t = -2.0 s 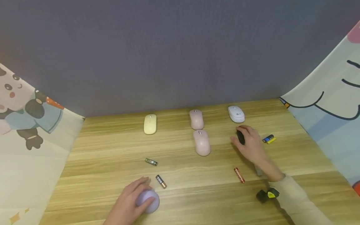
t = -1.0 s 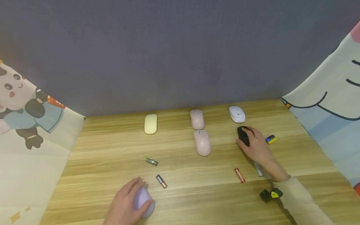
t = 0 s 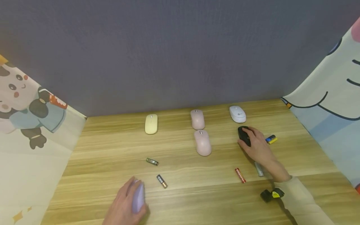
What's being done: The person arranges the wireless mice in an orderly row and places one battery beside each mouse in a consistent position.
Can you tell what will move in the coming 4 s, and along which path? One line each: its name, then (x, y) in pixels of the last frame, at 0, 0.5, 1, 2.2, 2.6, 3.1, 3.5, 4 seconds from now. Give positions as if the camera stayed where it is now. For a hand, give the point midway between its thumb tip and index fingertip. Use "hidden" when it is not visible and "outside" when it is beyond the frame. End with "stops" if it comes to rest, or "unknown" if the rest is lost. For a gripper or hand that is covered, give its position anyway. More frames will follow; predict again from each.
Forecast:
purple wireless mouse: (138, 198) (136, 196) (136, 196) (134, 163) (140, 153) (144, 147) (147, 145) (149, 143)
left hand: (144, 194) (140, 193) (140, 192) (138, 159) (143, 149) (147, 142) (149, 139) (151, 138)

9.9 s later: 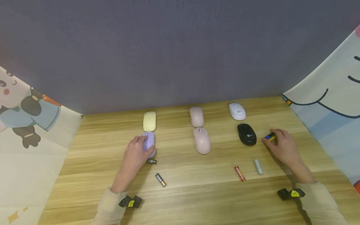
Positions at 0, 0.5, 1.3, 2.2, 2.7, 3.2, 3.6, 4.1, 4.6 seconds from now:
blue and black battery: (270, 136) (269, 136) (268, 136) (267, 134) (266, 129) (263, 124) (259, 119) (254, 114) (250, 113)
right hand: (271, 136) (270, 136) (270, 136) (267, 133) (266, 128) (263, 122) (259, 118) (255, 114) (251, 112)

